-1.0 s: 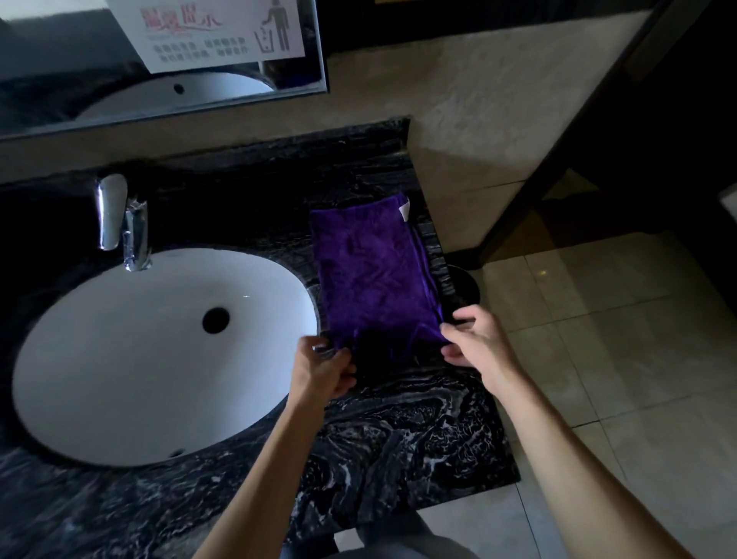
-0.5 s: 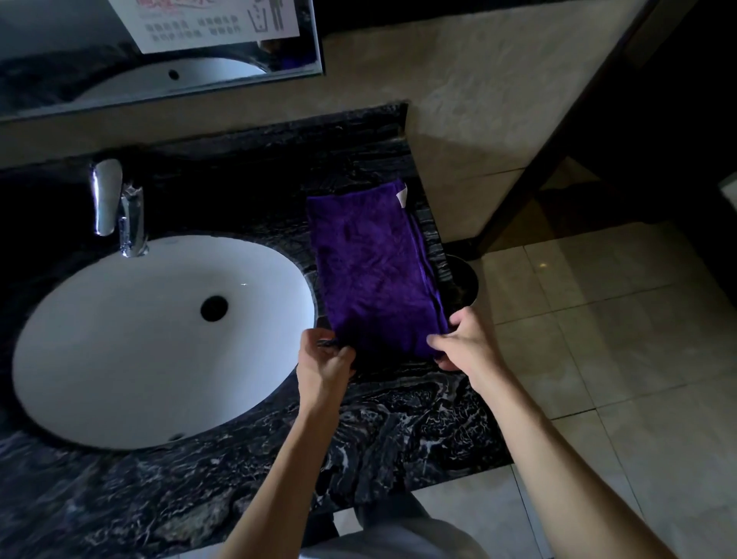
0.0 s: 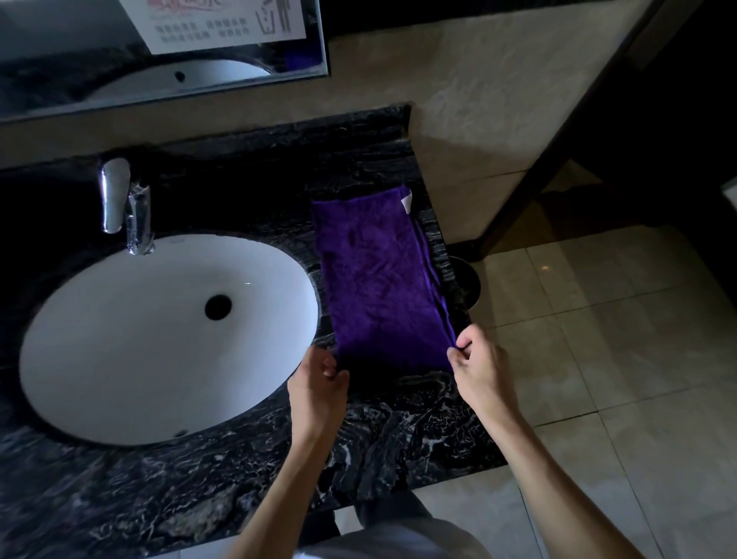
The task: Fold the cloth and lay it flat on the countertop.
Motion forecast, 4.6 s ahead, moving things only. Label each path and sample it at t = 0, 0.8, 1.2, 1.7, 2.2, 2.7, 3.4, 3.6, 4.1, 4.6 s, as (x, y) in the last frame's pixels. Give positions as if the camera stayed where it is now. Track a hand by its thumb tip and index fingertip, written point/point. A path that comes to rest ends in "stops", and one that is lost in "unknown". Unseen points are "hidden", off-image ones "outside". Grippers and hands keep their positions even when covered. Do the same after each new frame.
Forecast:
purple cloth: (379, 277) (384, 288) (384, 288) (384, 288) (384, 288) (382, 280) (369, 241) (376, 255) (386, 299) (384, 299)
left hand: (340, 378)/(334, 371) (369, 305)/(353, 274) (358, 260)/(339, 234) (343, 222)/(328, 203) (324, 206)/(312, 194) (323, 206)/(316, 195) (302, 187)/(305, 181) (310, 249)/(314, 244) (351, 368)/(348, 360) (372, 291)/(351, 261)
right hand: (452, 350)/(458, 350) (394, 296)/(405, 262) (388, 257)/(400, 229) (379, 223)/(388, 198) (398, 200)/(400, 184) (393, 186)/(395, 182) (413, 184)/(414, 172) (429, 238)/(428, 225) (457, 333)/(449, 335) (394, 284)/(406, 251)

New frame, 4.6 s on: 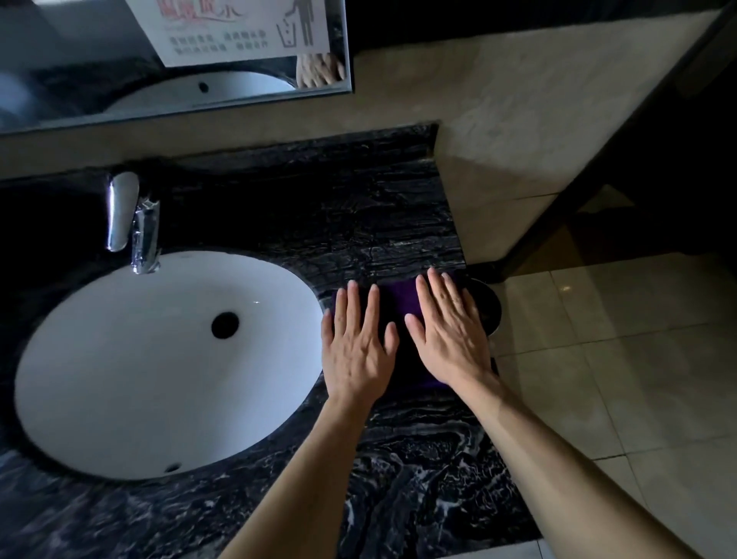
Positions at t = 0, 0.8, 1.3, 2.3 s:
purple cloth: (401, 332) (401, 332) (397, 333) (361, 213)
left hand: (387, 324)/(366, 289) (388, 338)/(370, 298) (388, 331)/(376, 295) (352, 207)/(345, 183)
right hand: (412, 317)/(426, 280) (408, 330)/(414, 293) (401, 334)/(404, 296) (359, 212)/(366, 189)

